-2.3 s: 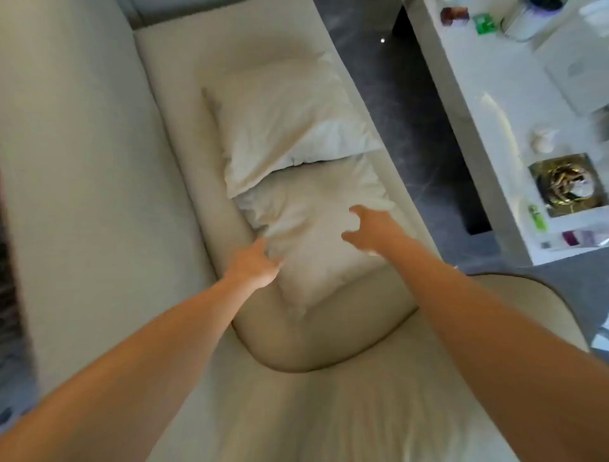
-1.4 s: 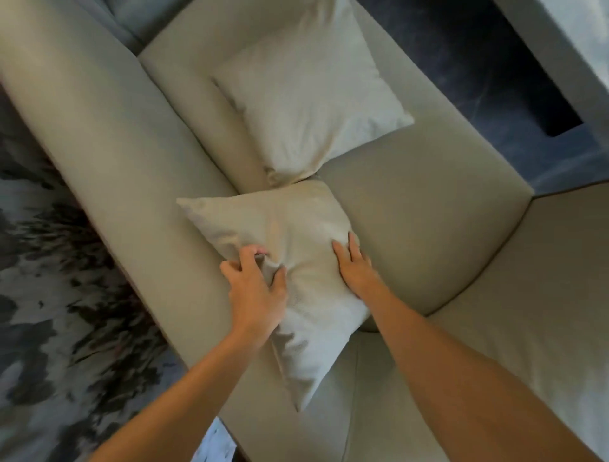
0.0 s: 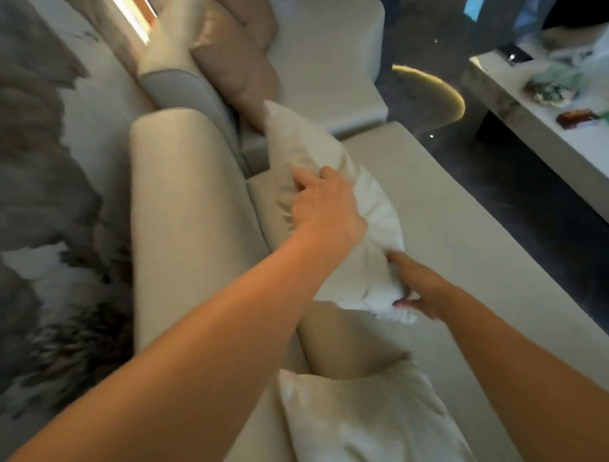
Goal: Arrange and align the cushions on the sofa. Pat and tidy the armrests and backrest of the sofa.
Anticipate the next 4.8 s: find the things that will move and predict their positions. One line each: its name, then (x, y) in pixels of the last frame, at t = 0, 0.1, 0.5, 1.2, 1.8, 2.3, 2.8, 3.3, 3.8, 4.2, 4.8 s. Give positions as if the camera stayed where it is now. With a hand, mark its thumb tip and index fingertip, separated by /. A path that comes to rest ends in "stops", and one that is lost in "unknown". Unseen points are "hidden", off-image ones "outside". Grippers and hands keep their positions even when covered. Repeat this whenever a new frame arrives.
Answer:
cream square cushion: (338, 219) (283, 214) (267, 209) (266, 203) stops
left hand: (346, 216)/(323, 182) (306, 227)/(278, 196) (276, 269)/(259, 229) unknown
right hand: (385, 251)/(385, 258) (334, 236)/(336, 244) (290, 258)/(289, 256) unknown

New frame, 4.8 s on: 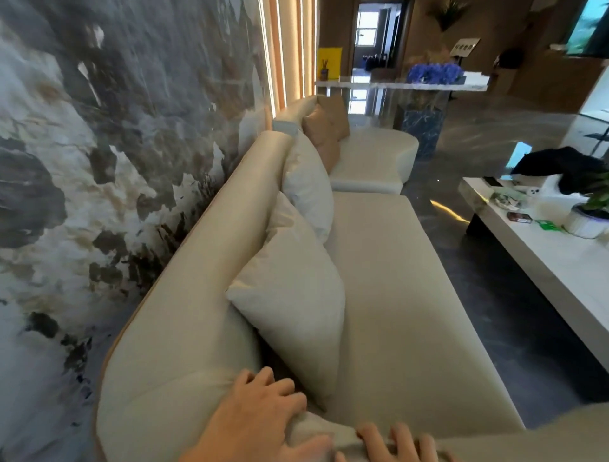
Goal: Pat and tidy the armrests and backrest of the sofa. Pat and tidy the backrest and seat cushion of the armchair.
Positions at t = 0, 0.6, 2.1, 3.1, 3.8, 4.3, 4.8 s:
left hand: (330, 430)/(294, 415) (308, 420)/(292, 381) outside unknown
right hand: (334, 449)/outside outside/(349, 420) outside unknown

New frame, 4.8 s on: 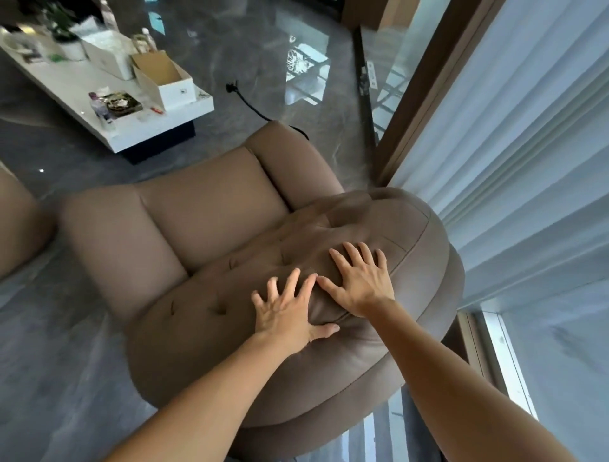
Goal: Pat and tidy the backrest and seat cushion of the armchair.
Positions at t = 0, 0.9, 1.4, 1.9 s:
brown tufted leather armchair: (262, 276) (223, 271) (192, 267) (162, 253)
left hand: (339, 325)/(312, 272) (31, 309)/(68, 244) outside outside
right hand: (319, 273)/(332, 249) (50, 278)/(111, 255) outside outside

